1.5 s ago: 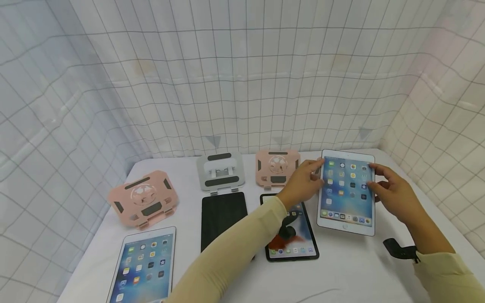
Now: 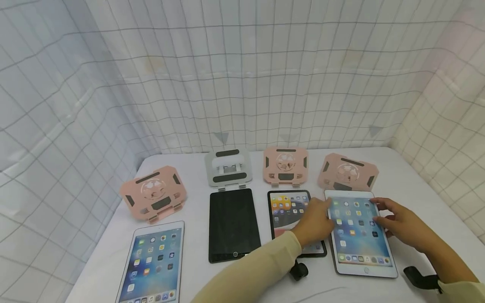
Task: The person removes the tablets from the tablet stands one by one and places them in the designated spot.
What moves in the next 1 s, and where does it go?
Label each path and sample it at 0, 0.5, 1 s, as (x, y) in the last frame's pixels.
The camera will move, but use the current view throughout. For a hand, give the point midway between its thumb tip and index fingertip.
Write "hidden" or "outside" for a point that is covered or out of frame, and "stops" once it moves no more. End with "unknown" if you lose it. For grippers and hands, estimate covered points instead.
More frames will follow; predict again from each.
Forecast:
white tablet with blue screen: (358, 232) (362, 242) (364, 246)
left hand: (323, 209) (329, 220) (334, 232)
right hand: (362, 210) (362, 218) (362, 223)

